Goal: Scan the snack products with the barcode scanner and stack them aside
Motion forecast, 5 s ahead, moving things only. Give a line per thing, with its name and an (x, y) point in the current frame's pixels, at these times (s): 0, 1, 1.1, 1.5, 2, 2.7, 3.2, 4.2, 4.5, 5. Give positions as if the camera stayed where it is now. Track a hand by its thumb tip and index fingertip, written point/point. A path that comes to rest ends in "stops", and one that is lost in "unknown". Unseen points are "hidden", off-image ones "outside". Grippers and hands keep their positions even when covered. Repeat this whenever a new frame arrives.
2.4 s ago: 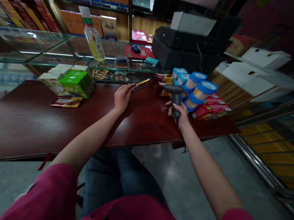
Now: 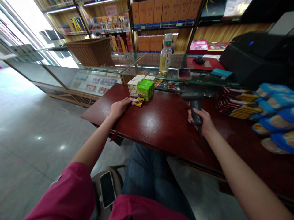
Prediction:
black barcode scanner: (195, 104) (268, 106) (268, 105) (248, 107) (214, 112) (214, 111) (186, 107) (251, 107) (269, 106) (234, 109)
maroon and yellow snack packet: (238, 105) (249, 103) (248, 103) (204, 96) (188, 100) (164, 90) (137, 99) stops
maroon and yellow snack packet: hidden hidden hidden hidden hidden hidden (240, 103) (240, 103) (246, 102) (209, 94)
left hand: (128, 104)/(133, 100) (228, 109)/(241, 103) (223, 108)/(236, 104) (191, 99)/(190, 97) (181, 100)/(180, 99) (154, 97)/(155, 93) (128, 103)/(132, 100) (211, 111)/(226, 102) (228, 106)/(237, 102) (192, 97)/(194, 96)
right hand: (192, 110)/(193, 111) (242, 117)/(266, 110) (242, 116)/(266, 109) (234, 119)/(236, 117) (210, 123)/(210, 118) (208, 122)/(208, 120) (183, 114)/(184, 114) (233, 122)/(257, 110) (243, 119)/(270, 110) (224, 126)/(231, 114)

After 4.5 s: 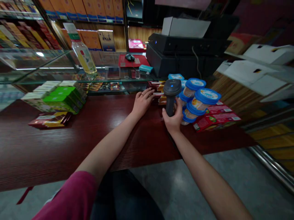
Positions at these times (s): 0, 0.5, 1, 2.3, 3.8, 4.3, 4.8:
black barcode scanner: (171, 94) (152, 103) (111, 109) (94, 114) (149, 98) (167, 99) (141, 112)
maroon and yellow snack packet: (159, 94) (133, 92) (102, 99) (48, 122) (51, 117) stops
maroon and yellow snack packet: hidden hidden hidden hidden hidden (158, 96) (129, 101)
left hand: (154, 99)/(158, 94) (124, 97)/(127, 97) (98, 102)/(98, 102) (23, 132)/(34, 125) (78, 121)/(78, 111) (154, 102)/(158, 97) (123, 104)/(125, 103)
right hand: (162, 109)/(173, 97) (149, 120)/(153, 107) (111, 124)/(112, 115) (92, 124)/(94, 122) (144, 114)/(151, 103) (160, 111)/(166, 102) (143, 126)/(142, 119)

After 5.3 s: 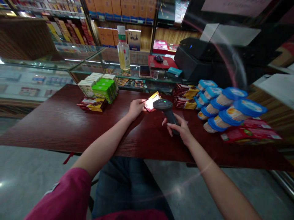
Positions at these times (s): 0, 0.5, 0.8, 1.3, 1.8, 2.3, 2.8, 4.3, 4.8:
black barcode scanner: (167, 110) (161, 104) (132, 104) (145, 102) (196, 102) (205, 99) (179, 107) (136, 107) (176, 105)
maroon and yellow snack packet: (152, 101) (114, 103) (90, 102) (93, 101) (93, 101) (93, 101) (93, 101) hidden hidden
maroon and yellow snack packet: hidden hidden hidden hidden (185, 99) (187, 99) (157, 99) (91, 100) (92, 100)
left hand: (148, 102)/(149, 101) (103, 107)/(107, 103) (78, 109)/(83, 104) (79, 109)/(85, 100) (164, 113)/(173, 107) (173, 100)/(176, 97) (151, 98)/(151, 98) (75, 107)/(80, 101) (88, 108)/(85, 94)
right hand: (167, 123)/(166, 115) (159, 116)/(158, 114) (132, 115)/(133, 114) (143, 112)/(144, 110) (186, 114)/(192, 106) (192, 112)/(196, 108) (176, 119)/(177, 117) (134, 116)/(136, 116) (171, 113)/(172, 113)

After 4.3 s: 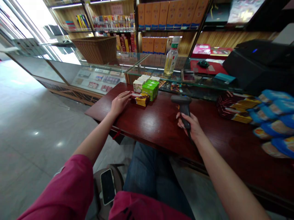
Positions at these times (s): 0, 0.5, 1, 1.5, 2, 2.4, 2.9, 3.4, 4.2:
black barcode scanner: (184, 106) (229, 112) (264, 116) (253, 117) (241, 118) (195, 106) (164, 102) (193, 100) (274, 122)
maroon and yellow snack packet: hidden hidden (238, 110) (215, 101) (189, 95) (165, 90) (141, 95) (139, 94) (139, 94)
left hand: (130, 99)/(133, 95) (140, 101)/(140, 90) (223, 116)/(235, 108) (208, 102)/(208, 102) unknown
right hand: (181, 114)/(181, 115) (221, 120)/(221, 120) (249, 123)/(252, 123) (245, 126)/(244, 126) (235, 128)/(235, 127) (191, 115)/(191, 115) (159, 109)/(163, 109) (188, 107)/(187, 107) (250, 128)/(257, 128)

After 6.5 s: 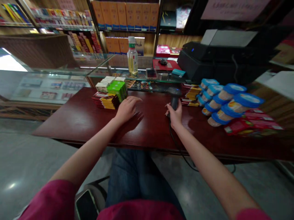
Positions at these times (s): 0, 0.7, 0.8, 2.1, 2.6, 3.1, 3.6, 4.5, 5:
black barcode scanner: (175, 97) (203, 99) (205, 100) (163, 105) (158, 104) (192, 102) (204, 103) (193, 106) (192, 105)
maroon and yellow snack packet: hidden (187, 99) (180, 96) (120, 94) (106, 95) stops
maroon and yellow snack packet: hidden hidden hidden hidden hidden hidden (193, 100) (174, 95) (174, 95)
left hand: (134, 106)/(142, 101) (183, 101)/(187, 99) (174, 98)/(176, 97) (111, 99)/(115, 96) (98, 101)/(100, 96) (106, 102)/(104, 92) (177, 108)/(182, 101) (168, 95)/(168, 97) (170, 97)/(168, 96)
right hand: (167, 104)/(174, 99) (195, 107)/(199, 106) (195, 107)/(198, 107) (162, 109)/(161, 110) (158, 107)/(156, 108) (192, 108)/(190, 108) (201, 106)/(200, 108) (193, 111)/(192, 112) (192, 111)/(190, 112)

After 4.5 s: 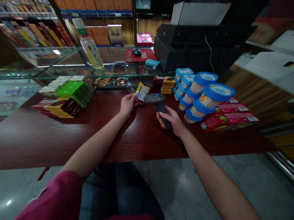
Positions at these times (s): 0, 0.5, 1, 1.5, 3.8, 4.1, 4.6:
black barcode scanner: (159, 105) (159, 104) (135, 109) (116, 110) (148, 99) (148, 100) (113, 108)
maroon and yellow snack packet: (142, 94) (142, 93) (67, 107) (42, 103) (48, 101) (48, 101) hidden
maroon and yellow snack packet: hidden hidden hidden hidden (132, 87) (99, 94) (39, 103)
left hand: (138, 92)/(140, 94) (140, 95)/(140, 94) (69, 112)/(74, 106) (33, 110)/(43, 104) (129, 94)/(128, 93) (87, 103)/(89, 98) (17, 111)/(27, 106)
right hand: (159, 112)/(160, 113) (158, 112)/(160, 112) (133, 118)/(136, 117) (114, 118)/(118, 117) (145, 110)/(149, 106) (144, 112)/(149, 109) (109, 120)/(116, 115)

